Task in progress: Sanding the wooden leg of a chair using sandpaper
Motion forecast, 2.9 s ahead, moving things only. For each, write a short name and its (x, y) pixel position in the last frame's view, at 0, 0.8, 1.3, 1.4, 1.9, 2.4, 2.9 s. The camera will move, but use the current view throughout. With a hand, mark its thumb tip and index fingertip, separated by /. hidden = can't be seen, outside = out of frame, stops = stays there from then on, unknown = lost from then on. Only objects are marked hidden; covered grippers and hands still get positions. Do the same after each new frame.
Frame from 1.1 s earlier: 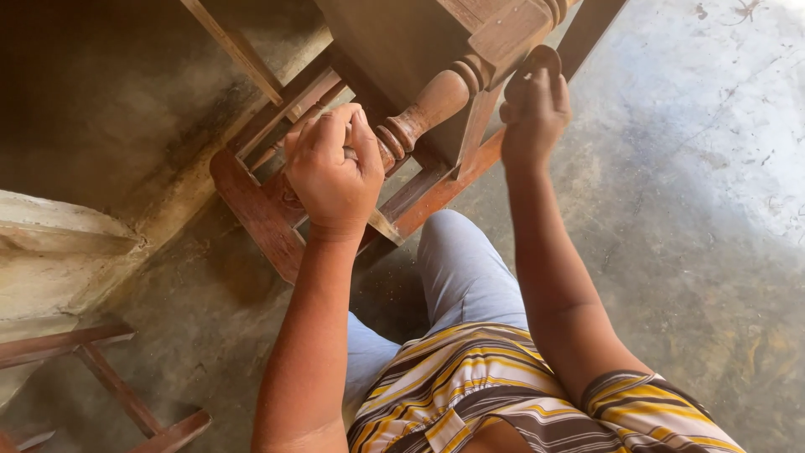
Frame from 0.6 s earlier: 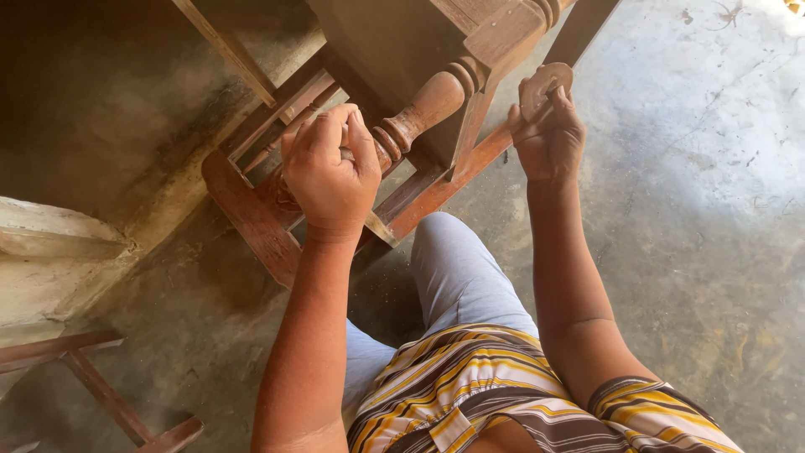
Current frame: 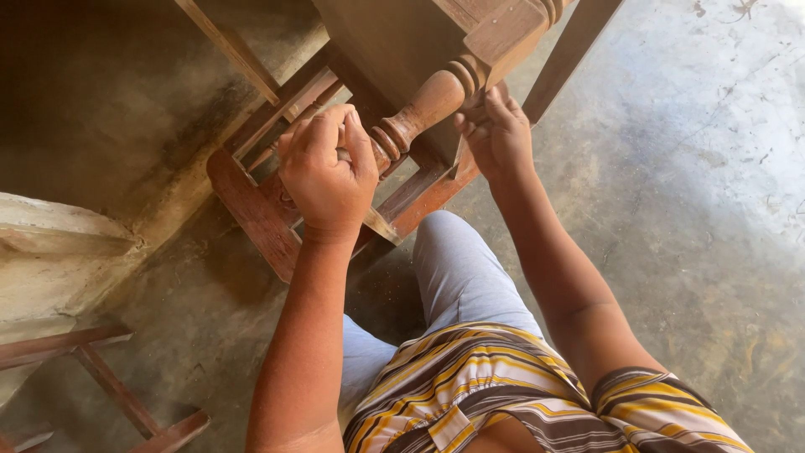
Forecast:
round brown sandpaper disc: (484, 106) (525, 63) (551, 114) (573, 123) (543, 154) (475, 175) (431, 202)
left hand: (350, 118)/(351, 110) (348, 115)/(349, 105) (365, 113)/(368, 105) (374, 109)/(381, 107) (357, 113)/(416, 122) (335, 164)/(352, 136) (288, 221)/(267, 183)
right hand: (499, 85)/(492, 85) (533, 52)/(526, 42) (564, 111)/(553, 103) (584, 115)/(579, 115) (551, 155)/(546, 151) (476, 174)/(466, 174) (432, 207)/(423, 205)

